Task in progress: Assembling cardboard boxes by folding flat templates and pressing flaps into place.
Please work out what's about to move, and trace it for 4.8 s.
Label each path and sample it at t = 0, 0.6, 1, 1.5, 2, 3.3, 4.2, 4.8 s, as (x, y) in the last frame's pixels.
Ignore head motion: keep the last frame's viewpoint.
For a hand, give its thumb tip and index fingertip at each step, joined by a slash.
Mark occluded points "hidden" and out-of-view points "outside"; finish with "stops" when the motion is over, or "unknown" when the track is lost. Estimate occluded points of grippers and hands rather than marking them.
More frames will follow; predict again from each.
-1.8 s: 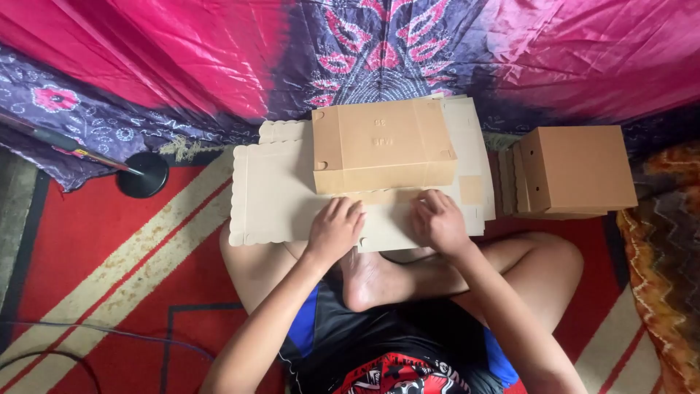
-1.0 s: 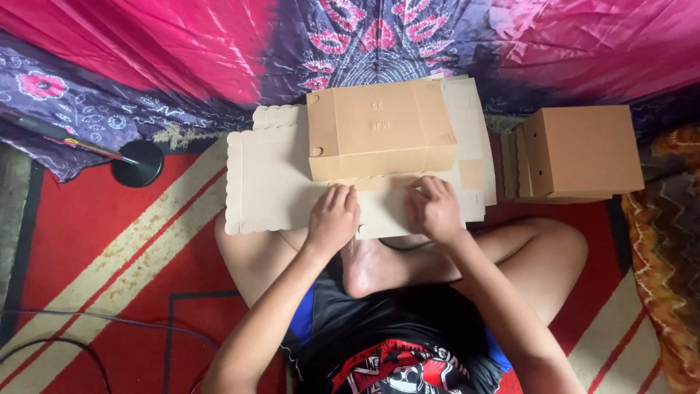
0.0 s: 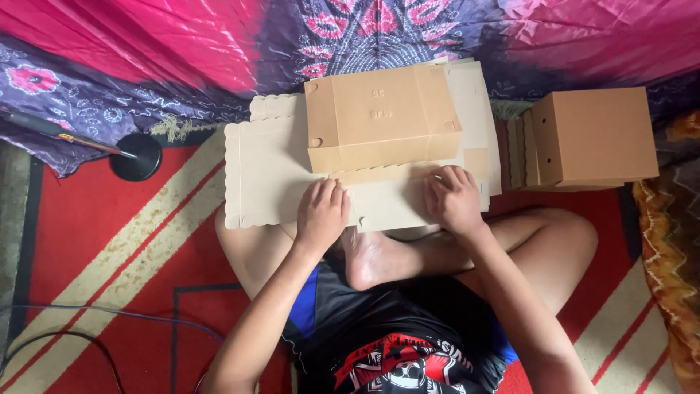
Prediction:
left hand: (346, 192)/(340, 185) (354, 195)/(355, 184) (381, 202)/(381, 188) (344, 196)/(342, 186) (378, 195)/(373, 185) (383, 201)/(383, 186) (358, 187)/(358, 187) (359, 180)/(356, 173)
right hand: (428, 181)/(431, 186) (419, 188)/(421, 191) (394, 195)/(393, 195) (426, 184)/(429, 186) (405, 191)/(404, 190) (399, 195)/(398, 194) (410, 172)/(427, 173) (391, 178)/(401, 180)

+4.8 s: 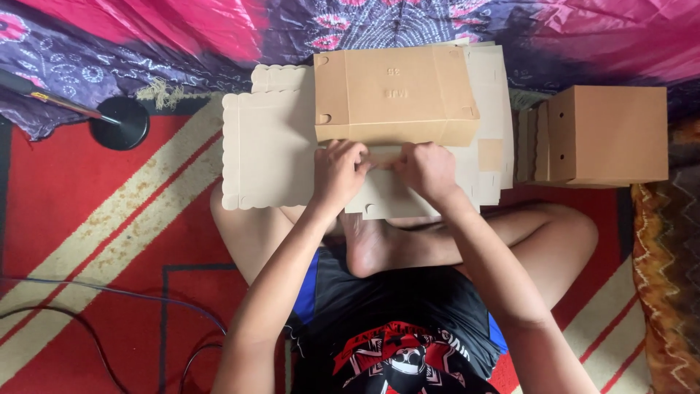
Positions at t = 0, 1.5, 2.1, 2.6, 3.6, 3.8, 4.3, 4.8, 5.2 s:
brown cardboard box template with scalloped lid: (395, 112) (397, 110) (397, 109) (397, 109) (400, 111) (402, 111) (402, 142) (341, 99) (336, 170)
left hand: (368, 163)/(366, 155) (358, 167)/(349, 165) (364, 168)/(353, 164) (346, 171)/(332, 170) (323, 156)/(318, 152) (325, 154)/(322, 152) (310, 145)/(315, 143) (132, 83)/(131, 110) outside
right hand: (400, 162)/(410, 165) (439, 163)/(455, 166) (423, 165)/(441, 167) (460, 165)/(469, 174) (469, 168)/(476, 153) (468, 167)/(472, 157) (479, 175)/(496, 153) (477, 178)/(486, 156) (464, 178)/(470, 159)

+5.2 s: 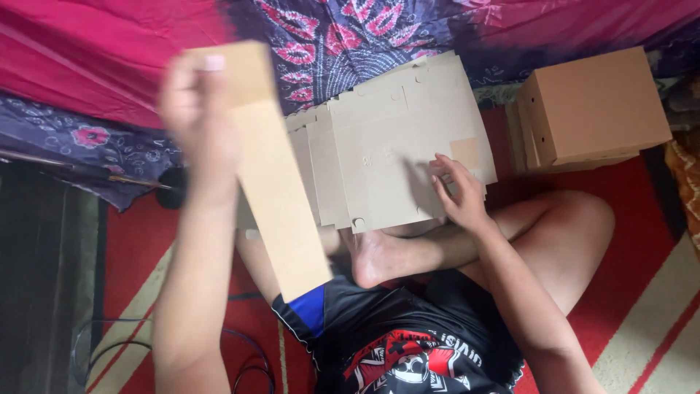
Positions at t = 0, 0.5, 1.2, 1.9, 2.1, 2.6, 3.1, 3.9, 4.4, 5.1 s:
brown cardboard box template with scalloped lid: (273, 186) (340, 184) (384, 163) (389, 160) (392, 157) (432, 156) (430, 156) (434, 160) (430, 163) (422, 160)
left hand: (213, 59)/(214, 60) (418, 129)/(416, 122) (321, 199)/(317, 186) (287, 193)/(281, 192) (298, 181)/(293, 180) (406, 182)/(392, 145) (405, 167)/(391, 132) (384, 199)/(373, 169) (375, 229)/(376, 203) (361, 217)/(372, 206)
right hand: (436, 177)/(435, 159) (437, 176)/(439, 152) (484, 152)/(499, 129) (378, 208)/(368, 188) (377, 206)/(366, 185) (429, 212)/(428, 198) (479, 158)/(475, 138) (402, 169)/(406, 139) (362, 179)/(365, 142) (343, 120)/(350, 94)

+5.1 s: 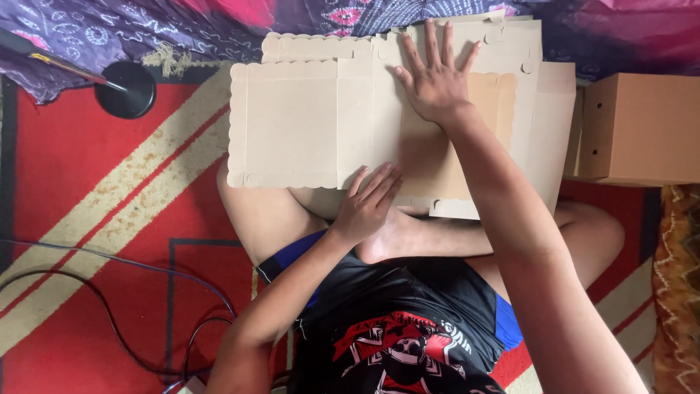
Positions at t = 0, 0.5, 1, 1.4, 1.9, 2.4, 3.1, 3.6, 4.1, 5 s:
left hand: (388, 190)/(403, 179) (387, 196)/(404, 179) (388, 195)/(404, 180) (390, 193)/(404, 182) (390, 191)/(400, 177) (394, 204)/(408, 201) (394, 197)/(406, 195) (390, 195)/(402, 193) stops
right hand: (394, 66)/(404, 32) (387, 133)/(379, 94) (420, 197)/(398, 170) (408, 168)/(393, 135) (404, 103)/(404, 60) (426, 115)/(420, 87) (412, 183)/(403, 163) (413, 183)/(407, 168) (405, 161)/(404, 144) (402, 129)/(409, 92)

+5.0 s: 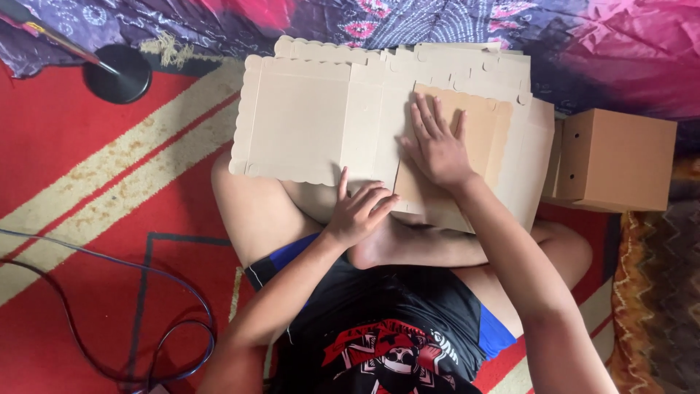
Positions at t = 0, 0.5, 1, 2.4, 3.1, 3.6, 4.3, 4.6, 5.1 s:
right hand: (402, 140)/(411, 106) (389, 189)/(410, 126) (399, 135)/(414, 81) (410, 196)/(392, 175) (421, 134)/(403, 113) (418, 124)/(423, 84) (410, 207)/(398, 181) (402, 174)/(396, 144) (402, 116)/(413, 78)

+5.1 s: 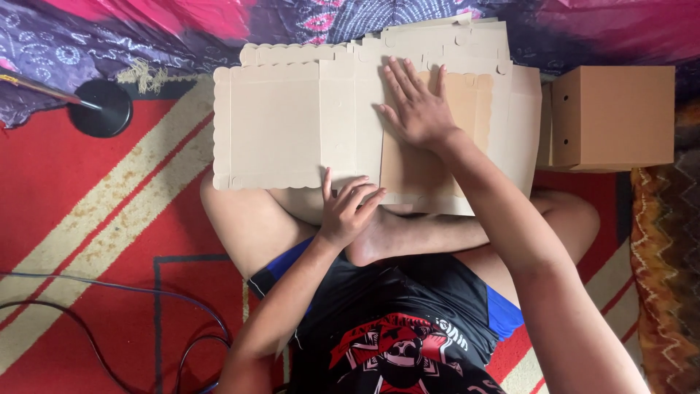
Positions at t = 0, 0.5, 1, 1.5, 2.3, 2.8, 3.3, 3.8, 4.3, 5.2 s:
brown cardboard box template with scalloped lid: (457, 140) (458, 139) (460, 139) (457, 140) (458, 137) (459, 138) (459, 141) (439, 143) (447, 136) (386, 145)
left hand: (379, 189)/(383, 195) (378, 195)/(386, 192) (377, 194)/(386, 192) (377, 189)/(383, 194) (378, 195)/(386, 191) (380, 195)/(389, 193) (377, 208)/(393, 197) (438, 208)/(434, 165) (437, 198)/(437, 175) (290, 204)/(285, 197)
right hand: (378, 107)/(385, 66) (374, 165)/(385, 113) (375, 175)/(387, 109) (376, 118)/(391, 60) (386, 150)/(386, 110) (444, 114)/(455, 74) (501, 135)/(537, 109) (490, 166)/(519, 134) (499, 169)/(522, 143) (403, 187)/(405, 151)

